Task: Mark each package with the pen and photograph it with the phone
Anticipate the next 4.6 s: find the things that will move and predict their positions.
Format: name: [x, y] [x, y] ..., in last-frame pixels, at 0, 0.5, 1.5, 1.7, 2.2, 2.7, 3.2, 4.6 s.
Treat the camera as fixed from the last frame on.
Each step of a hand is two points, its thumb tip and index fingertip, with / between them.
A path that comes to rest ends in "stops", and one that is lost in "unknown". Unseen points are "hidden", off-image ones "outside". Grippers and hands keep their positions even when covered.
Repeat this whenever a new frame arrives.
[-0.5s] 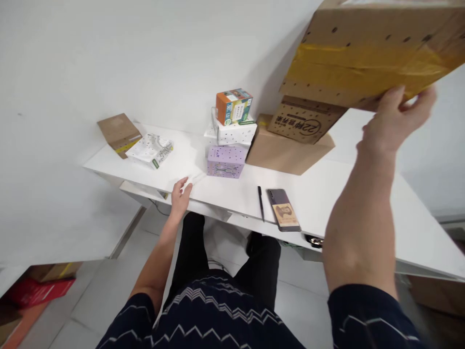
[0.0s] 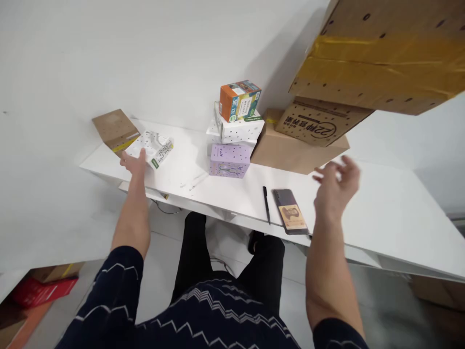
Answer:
white avocado Super Meal box: [150, 148] [156, 158] [215, 192] [229, 199] [247, 195] [248, 196] [244, 197] [238, 198]
black pen: [267, 205] [267, 205] [267, 205] [267, 205] [267, 205] [267, 205] [267, 205] [306, 209]
left hand: [144, 152]/[124, 153] [150, 164]/[131, 160] unknown
right hand: [330, 165]/[340, 159] [314, 163]/[322, 152] [305, 143]/[321, 124] [302, 152]/[316, 135] [268, 192]/[265, 186] [281, 202]/[271, 197] [276, 208]/[269, 208] [291, 202]/[292, 205]

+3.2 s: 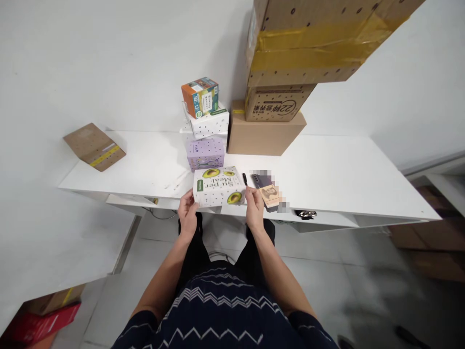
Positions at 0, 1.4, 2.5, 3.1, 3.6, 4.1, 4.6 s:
smartphone: [268, 191] [268, 191] [268, 191] [268, 191] [268, 191] [266, 188] [250, 202]
white avocado Super Meal box: [219, 186] [209, 189] stops
black pen: [245, 180] [269, 185] [237, 185] [256, 188] [239, 197] [239, 197] hidden
left hand: [196, 201]/[193, 191] [209, 198]/[208, 192] [222, 197]/[225, 192] stops
right hand: [249, 190]/[245, 192] [260, 182]/[263, 185] [227, 183]/[225, 183] [246, 181]/[245, 178] [249, 190]/[245, 178] [259, 193]/[273, 182] [265, 197]/[243, 194]

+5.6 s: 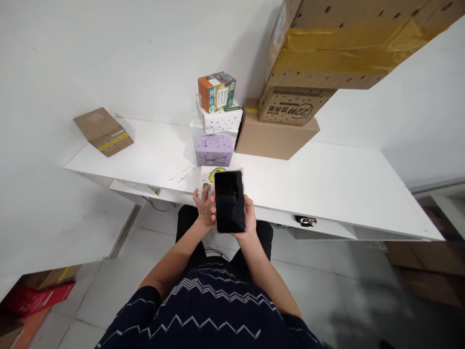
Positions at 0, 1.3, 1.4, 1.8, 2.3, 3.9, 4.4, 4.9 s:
smartphone: [230, 202] [229, 201] [230, 201] [266, 191] [273, 185] hidden hidden [280, 191]
white avocado Super Meal box: [212, 179] [212, 179] [212, 179] [212, 179] [222, 185] [256, 152] stops
flat brown dotted box with narrow yellow tape: [103, 131] [103, 131] [103, 131] [103, 131] [103, 131] [103, 131] [104, 134] [158, 179]
right hand: [241, 194]/[221, 194] [240, 195]/[219, 193] [242, 195]/[220, 192] [270, 187]/[266, 181] [268, 190]/[274, 182] unknown

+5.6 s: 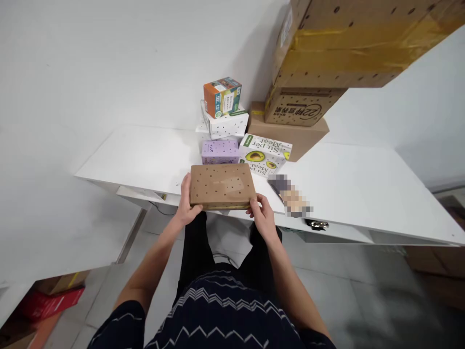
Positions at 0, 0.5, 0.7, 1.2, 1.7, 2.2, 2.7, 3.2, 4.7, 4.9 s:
black pen: [253, 197] [253, 197] [253, 197] hidden hidden hidden hidden hidden [273, 199] [304, 200]
left hand: [203, 206]/[190, 176] [191, 189]/[184, 180] [191, 189]/[187, 180] [194, 190]/[193, 180] [196, 196]/[190, 180] [196, 198]/[189, 183] [191, 196]/[192, 188] [190, 196]/[190, 184] [197, 194]/[191, 186] [206, 198]/[202, 189]
right hand: [252, 199]/[250, 197] [270, 199]/[259, 199] [266, 198]/[256, 198] [259, 198]/[253, 194] [258, 203]/[253, 193] [255, 205]/[253, 194] [260, 205]/[255, 199] [266, 200]/[255, 195] [271, 197]/[273, 204] [292, 199]/[294, 204]

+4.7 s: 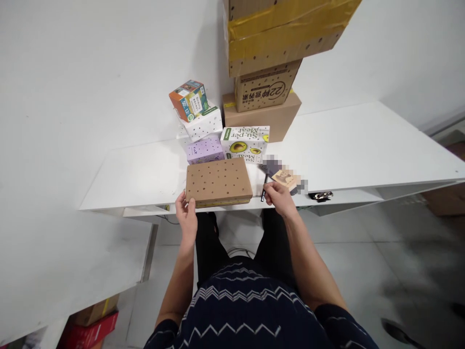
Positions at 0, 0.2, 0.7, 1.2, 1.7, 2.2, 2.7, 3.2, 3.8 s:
black pen: [264, 185] [290, 179] [276, 173] [275, 180] [256, 178] [255, 178] [253, 177] [273, 179] [252, 191]
left hand: [191, 199]/[184, 193] [198, 201]/[192, 194] [231, 195]/[238, 190] [233, 197]/[239, 190] [233, 198]/[239, 190] [234, 198]/[239, 189] [234, 198]/[239, 190] [238, 199]/[238, 190] [239, 195]/[239, 187]
right hand: [263, 184]/[267, 189] [280, 180]/[285, 184] [269, 175]/[271, 173] [268, 175]/[270, 177] [241, 172]/[244, 173] [242, 171]/[242, 178] [240, 171]/[241, 179] [264, 170]/[260, 169] [256, 181]/[250, 171]

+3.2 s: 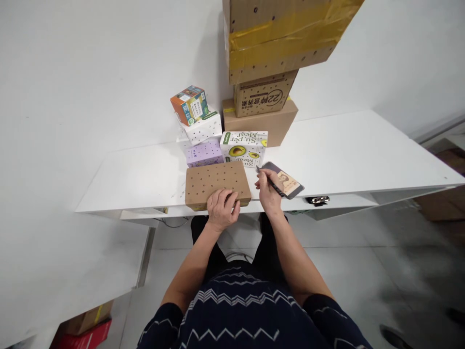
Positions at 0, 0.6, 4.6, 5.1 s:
smartphone: [283, 179] [283, 179] [246, 199] [284, 178]
black pen: [271, 182] [250, 194] stops
right hand: [263, 174]/[259, 172] [255, 185]/[249, 174] [259, 190]/[234, 190] [279, 184]/[288, 175]

